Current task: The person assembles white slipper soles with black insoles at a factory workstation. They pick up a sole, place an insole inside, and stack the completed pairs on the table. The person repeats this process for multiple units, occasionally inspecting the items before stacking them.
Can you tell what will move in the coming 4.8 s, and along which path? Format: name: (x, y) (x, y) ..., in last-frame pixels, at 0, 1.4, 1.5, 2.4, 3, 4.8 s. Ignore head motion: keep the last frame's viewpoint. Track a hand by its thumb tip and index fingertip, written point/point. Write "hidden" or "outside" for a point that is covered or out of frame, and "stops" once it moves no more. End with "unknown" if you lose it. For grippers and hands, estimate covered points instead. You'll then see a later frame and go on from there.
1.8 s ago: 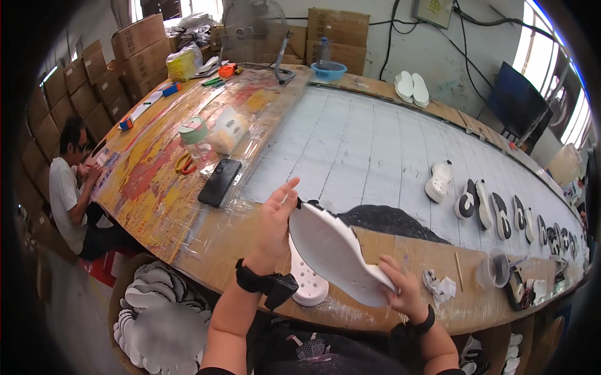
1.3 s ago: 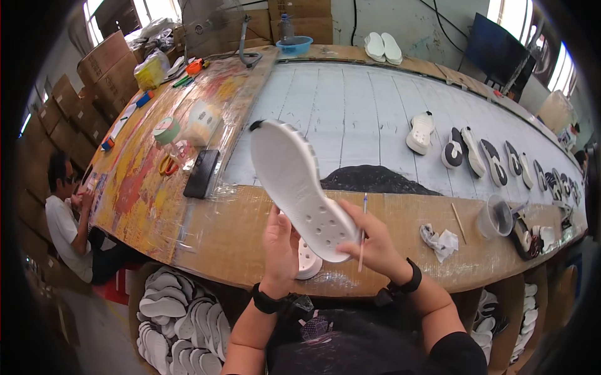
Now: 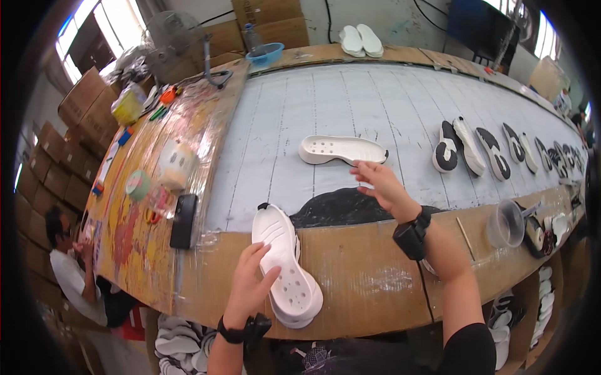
white sole with black tread: (285, 262) (323, 313) stops
white sole with black tread: (344, 150) (348, 251) (348, 285) (312, 266) (289, 266) (322, 309)
white sole with black tread: (445, 147) (445, 147) (445, 147) (445, 147) (445, 147) (261, 309)
thin pen with blue tip: hidden (420, 162) (419, 176) (403, 280) hidden (365, 346)
left hand: (277, 271)/(267, 248) (345, 288)/(283, 231) (346, 295)/(296, 238) (297, 278)/(252, 230) (267, 279)/(266, 256) (252, 319)/(268, 256)
right hand: (360, 166)/(353, 165) (393, 136)/(383, 135) (373, 168)/(361, 164) (367, 284)/(334, 270) (327, 275)/(322, 257) (331, 372)/(323, 327)

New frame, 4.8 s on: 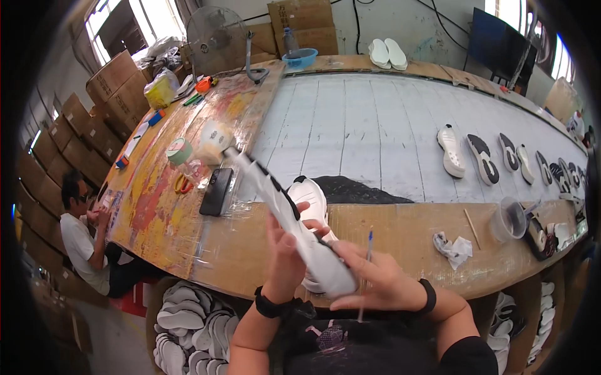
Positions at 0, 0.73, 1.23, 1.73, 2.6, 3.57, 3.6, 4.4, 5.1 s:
white sole with black tread: (327, 286) (327, 286) (327, 286) (327, 286) (327, 286) hidden hidden (327, 282) (330, 262)
white sole with black tread: (331, 273) (331, 273) (331, 273) (331, 273) (331, 273) hidden hidden (323, 275) (306, 265)
white sole with black tread: (310, 206) (310, 206) (310, 206) (310, 206) (310, 206) (310, 206) (310, 206) (311, 267) (291, 271)
white sole with black tread: (293, 225) (293, 203) (305, 220) (323, 229) (323, 229) (323, 229) (323, 229) (297, 260) (272, 271)
white sole with black tread: (451, 151) (451, 151) (444, 145) (391, 148) (371, 214) (298, 226) (295, 227) (301, 222) (251, 269)
thin pen with blue tip: (366, 272) hidden hidden (443, 194) (434, 236) (387, 296) (390, 292) hidden hidden
left hand: (284, 234)/(297, 202) (284, 211)/(297, 207) (294, 224)/(281, 200) (292, 200)/(285, 176) (341, 213)/(313, 171) (267, 237)/(291, 245) (264, 236)/(287, 247) (285, 230)/(292, 211) (249, 297)/(263, 278)
right hand: (336, 304)/(336, 245) (434, 174)/(439, 162) (439, 167)/(459, 154) (424, 200)/(422, 159) (395, 232)/(371, 226) (350, 308)/(344, 277) (353, 304)/(348, 271) (319, 242)/(320, 224) (324, 266)/(324, 238)

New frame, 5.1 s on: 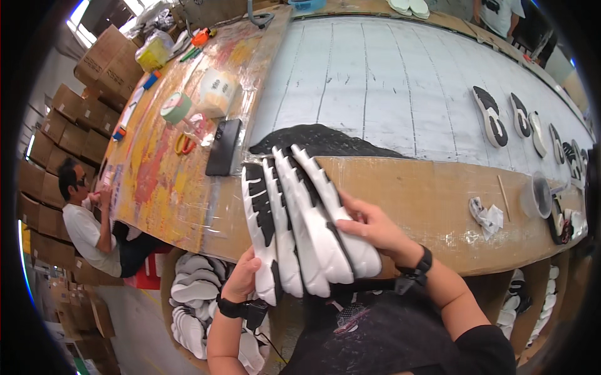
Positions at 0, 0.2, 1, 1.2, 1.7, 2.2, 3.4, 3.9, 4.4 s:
white sole with black tread: (340, 214) (391, 204) (392, 203) (386, 202) (396, 161) (426, 203) (354, 190) (370, 200) (391, 206)
white sole with black tread: (316, 220) (371, 211) (371, 212) (368, 209) (372, 170) (410, 210) (339, 203) (354, 204) (374, 206)
white sole with black tread: (302, 230) (353, 224) (354, 224) (353, 222) (352, 190) (392, 221) (328, 215) (340, 210) (360, 207)
white sole with black tread: (282, 230) (335, 224) (338, 227) (337, 226) (330, 200) (373, 236) (328, 228) (336, 219) (352, 212)
white sole with black tread: (260, 232) (313, 227) (322, 230) (321, 231) (306, 215) (344, 256) (311, 229) (328, 225) (338, 216)
left hand: (260, 260)/(273, 237) (310, 248)/(321, 230) (317, 240)/(328, 231) (317, 237)/(331, 231) (314, 260)/(296, 187) (317, 247)/(322, 209) (312, 235)/(297, 220) (334, 243)/(321, 221) (344, 240)/(334, 212)
right hand: (337, 224)/(336, 193) (391, 219)/(386, 187) (400, 202)/(395, 185) (396, 202)/(389, 186) (428, 172)/(405, 145) (427, 163)/(408, 174) (383, 202)/(379, 191) (409, 209)/(397, 209) (421, 213)/(403, 201)

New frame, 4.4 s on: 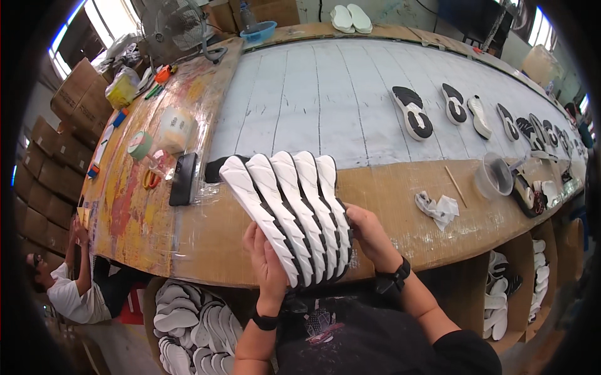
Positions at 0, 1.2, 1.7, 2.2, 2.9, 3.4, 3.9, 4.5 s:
white sole with black tread: (334, 214) (233, 243) (207, 310) (236, 323) stops
white sole with black tread: (316, 216) (248, 230) (222, 339) (227, 325) stops
white sole with black tread: (300, 217) (269, 210) (236, 283) (220, 327) stops
white sole with black tread: (281, 219) (269, 210) (230, 287) (212, 327) stops
white sole with black tread: (260, 220) (282, 193) (229, 281) (201, 330) stops
white sole with black tread: (412, 112) (412, 112) (412, 112) (412, 112) (414, 110) (319, 183) (309, 198) (272, 216)
thin pen with blue tip: hidden (322, 226) (233, 317) (263, 281) hidden hidden hidden (347, 232)
left hand: (270, 242)/(263, 219) (279, 250)/(276, 232) (219, 339)/(216, 315) (230, 311)/(231, 307) (289, 244)/(292, 238) (267, 182)/(261, 165) (271, 194)/(259, 165) (257, 233)/(274, 211)
right hand: (345, 212)/(332, 205) (311, 243)/(296, 208) (240, 325)/(207, 322) (263, 292)/(238, 280) (411, 132)/(425, 119) (375, 202)/(371, 177) (360, 218)/(343, 219) (320, 251)/(324, 203)

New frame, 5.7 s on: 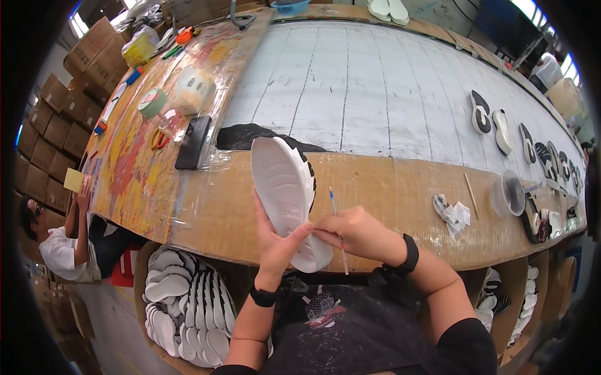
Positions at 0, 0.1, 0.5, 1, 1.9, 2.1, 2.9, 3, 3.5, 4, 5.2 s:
white sole with black tread: (288, 202) (292, 201) (301, 197) (308, 191) (309, 195) (308, 196) (325, 197) (330, 200) (330, 201) (330, 198) (333, 205)
thin pen with blue tip: (339, 231) (336, 235) (343, 226) (335, 215) (339, 223) (339, 220) (334, 226) (341, 229) (344, 232) stops
left hand: (311, 223)/(257, 186) (312, 222)/(261, 187) (315, 220)/(264, 186) (319, 217)/(265, 187) (309, 219)/(264, 184) (308, 220)/(265, 184) (318, 222)/(275, 182) (318, 228)/(278, 180) (317, 229)/(278, 181) (321, 232)/(283, 182) (322, 235)/(278, 185)

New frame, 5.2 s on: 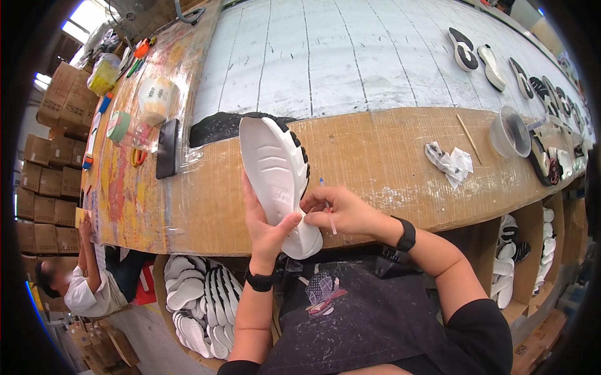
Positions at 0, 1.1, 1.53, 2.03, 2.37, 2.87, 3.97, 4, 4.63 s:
white sole with black tread: (279, 186) (266, 198) (278, 196) (279, 193) (271, 191) (261, 195) (279, 180) (267, 180) (225, 345)
thin pen with blue tip: (329, 208) (322, 215) (322, 211) (316, 210) (327, 210) (321, 222) hidden hidden hidden
left hand: (300, 214)/(247, 169) (285, 226)/(236, 178) (296, 233)/(247, 172) (300, 226)/(248, 171) (288, 219)/(245, 169) (280, 211)/(228, 183) (278, 216)/(275, 205) (274, 214)/(271, 203) (213, 306)/(213, 310)
right hand: (307, 218)/(300, 208) (300, 231)/(290, 215) (310, 233)/(305, 216) (304, 231)/(304, 214) (304, 225)/(295, 210) (297, 241)/(293, 207) (310, 206)/(308, 196) (316, 198)/(310, 189) (302, 141)/(297, 146)

